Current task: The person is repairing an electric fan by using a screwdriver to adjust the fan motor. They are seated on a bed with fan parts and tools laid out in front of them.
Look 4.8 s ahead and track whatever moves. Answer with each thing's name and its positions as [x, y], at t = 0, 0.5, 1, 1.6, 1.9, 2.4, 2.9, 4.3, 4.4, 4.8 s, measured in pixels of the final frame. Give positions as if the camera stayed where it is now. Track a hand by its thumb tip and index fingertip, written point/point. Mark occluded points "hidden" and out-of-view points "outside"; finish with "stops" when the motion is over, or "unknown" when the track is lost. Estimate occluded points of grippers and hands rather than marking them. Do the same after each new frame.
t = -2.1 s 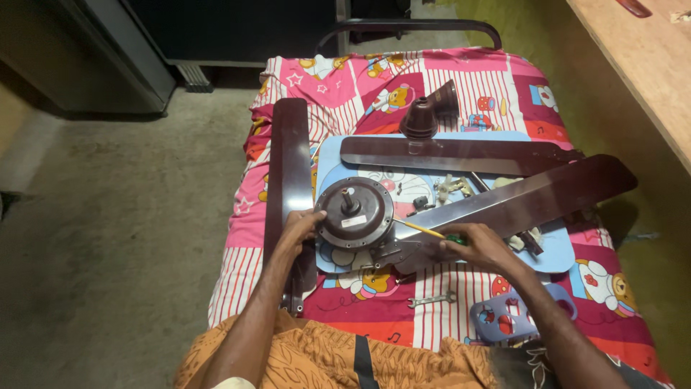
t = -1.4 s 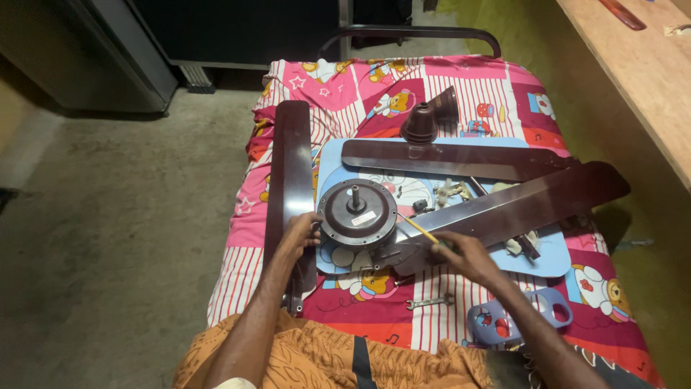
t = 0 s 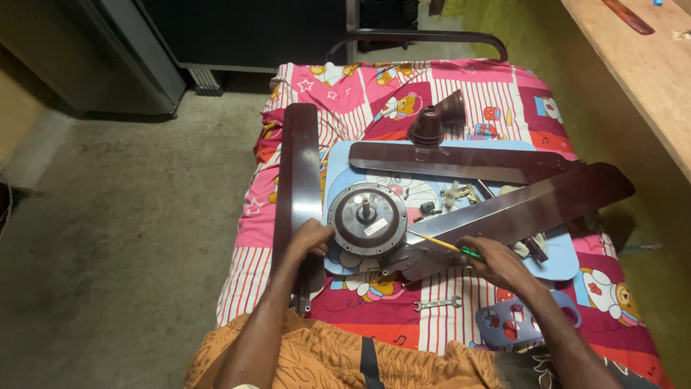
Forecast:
round maroon fan motor: [367, 219] [364, 223] [364, 224] [361, 227] [350, 228] stops
yellow screwdriver with green handle: [447, 245] [437, 250] [438, 239] [440, 261] [423, 264] [422, 240] [428, 253] [426, 251] [425, 251] [422, 267]
left hand: [334, 227]/[326, 232] [358, 241]/[335, 193] [366, 235]/[341, 195] [369, 220]/[322, 202] [359, 220]/[312, 208] [355, 220]/[306, 209] [354, 225]/[306, 212] [356, 225]/[317, 216] [356, 225]/[316, 215] [358, 225]/[309, 204]
right hand: [460, 259]/[459, 247] [450, 261]/[441, 248] [459, 245]/[444, 236] [454, 262]/[445, 270] [433, 273]/[427, 257] [434, 251]/[432, 243] [443, 268]/[438, 257] [444, 259]/[433, 249] [443, 261]/[433, 249] [432, 282]/[428, 266]

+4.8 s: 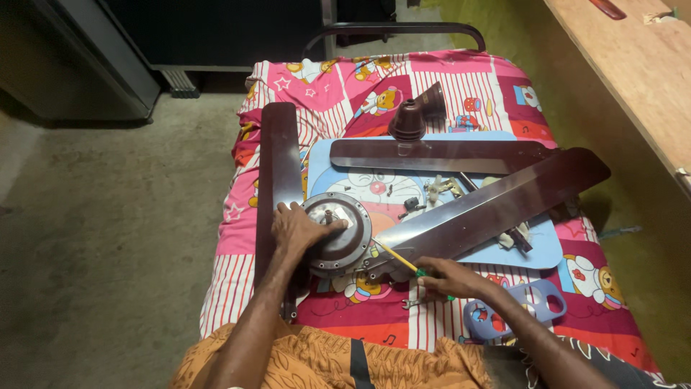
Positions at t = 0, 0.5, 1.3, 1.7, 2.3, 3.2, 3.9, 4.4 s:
yellow screwdriver with green handle: [411, 267] [413, 261] [412, 261] [415, 260] [395, 282] [406, 259] stops
left hand: [344, 227]/[294, 208] [345, 226]/[298, 216] [345, 225]/[294, 222] [334, 244]/[295, 219] [335, 247]/[308, 195] [337, 223]/[336, 219] [350, 232]/[313, 195] [348, 235]/[312, 203]
right hand: [422, 281]/[418, 265] [426, 277]/[420, 263] [421, 277]/[414, 262] [433, 278]/[424, 261] [400, 297]/[397, 290] [412, 271]/[414, 267] [410, 269]/[412, 266] [415, 264]/[416, 266]

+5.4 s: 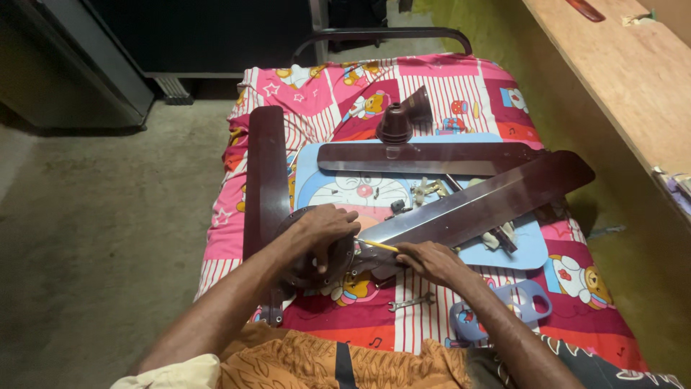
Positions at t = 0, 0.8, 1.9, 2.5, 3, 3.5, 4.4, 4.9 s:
yellow screwdriver with green handle: [394, 250] [388, 273] [394, 262] [392, 261] [390, 260] [389, 255] [387, 251] [388, 273]
left hand: [317, 268]/[348, 232] [330, 243]/[313, 204] [296, 227]/[275, 218] [294, 227]/[275, 223] [302, 231]/[276, 225] [289, 227]/[274, 228] [293, 227]/[276, 230] [289, 227]/[275, 235]
right hand: [399, 258]/[400, 250] [392, 284]/[394, 271] [400, 271]/[404, 268] [397, 271]/[398, 259] [403, 271]/[396, 258] [399, 265]/[389, 250] [395, 263]/[392, 250] [402, 283]/[396, 269]

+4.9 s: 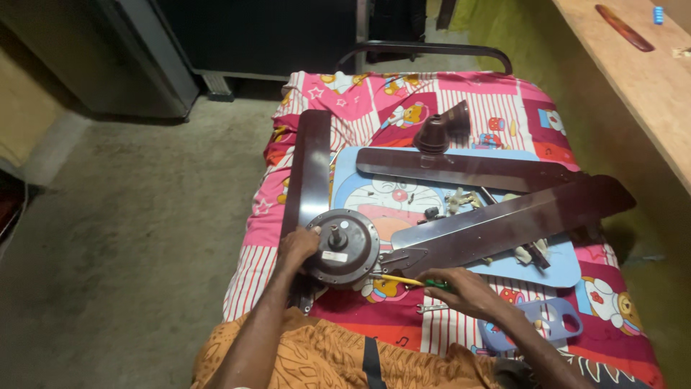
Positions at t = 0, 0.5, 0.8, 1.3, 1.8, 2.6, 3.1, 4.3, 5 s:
round maroon fan motor: [341, 247] [340, 239] [341, 231] stops
left hand: [318, 227]/[303, 234] [315, 229]/[304, 223] [317, 231]/[301, 218] [316, 229]/[304, 212] [317, 225]/[307, 211] [347, 234]/[343, 216] [350, 232]/[343, 213] [325, 235]/[308, 212] [330, 237]/[302, 215]
right hand: [426, 293]/[421, 279] [416, 294]/[415, 281] [410, 286]/[411, 279] [408, 291]/[409, 278] [412, 290]/[411, 281] [404, 288]/[413, 294] [407, 293]/[417, 296] [417, 288]/[418, 277] [409, 285]/[418, 291]

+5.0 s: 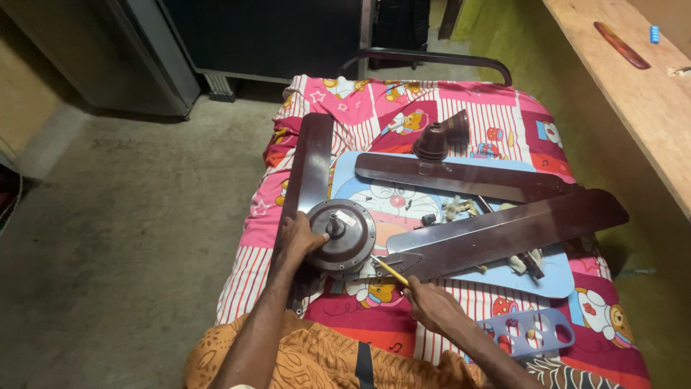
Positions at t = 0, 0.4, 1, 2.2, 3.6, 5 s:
yellow screwdriver with green handle: [406, 282] [415, 273] [415, 282] [409, 274] [399, 298] [398, 312]
left hand: [328, 239]/[301, 216] [333, 245]/[305, 238] [322, 249]/[309, 263] [326, 227]/[300, 222] [330, 238]/[309, 269] [325, 224]/[306, 216]
right hand: [405, 288]/[414, 295] [416, 282]/[424, 286] [414, 294]/[421, 294] [414, 281]/[416, 283] [399, 305]/[402, 300] [399, 315]/[400, 309]

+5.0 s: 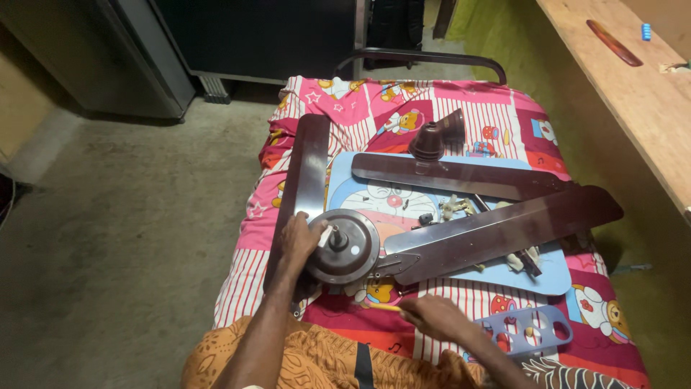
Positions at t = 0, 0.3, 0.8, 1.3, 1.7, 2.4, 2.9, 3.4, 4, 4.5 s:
round maroon fan motor: [342, 246] [342, 248] [342, 250] [342, 253] [339, 251] [346, 231] [356, 222] [359, 221] [357, 216] [356, 222]
yellow screwdriver with green handle: [399, 310] [403, 295] [417, 283] [419, 278] [414, 285] [409, 273] [400, 279] [390, 289] [405, 261] [411, 256]
left hand: [325, 223]/[306, 216] [319, 238]/[305, 243] [320, 232]/[306, 231] [324, 247]/[304, 239] [324, 234]/[303, 220] [324, 227]/[305, 211] [342, 226]/[315, 208] [348, 227]/[317, 218] [358, 237]/[315, 205] [353, 244]/[325, 208]
right hand: [401, 313]/[402, 307] [407, 301]/[408, 294] [424, 291]/[428, 283] [426, 285]/[429, 280] [418, 291]/[420, 288] [414, 282]/[414, 279] [406, 289]/[410, 292] [393, 296]/[395, 304] [414, 280]/[404, 253] [422, 268]/[401, 246]

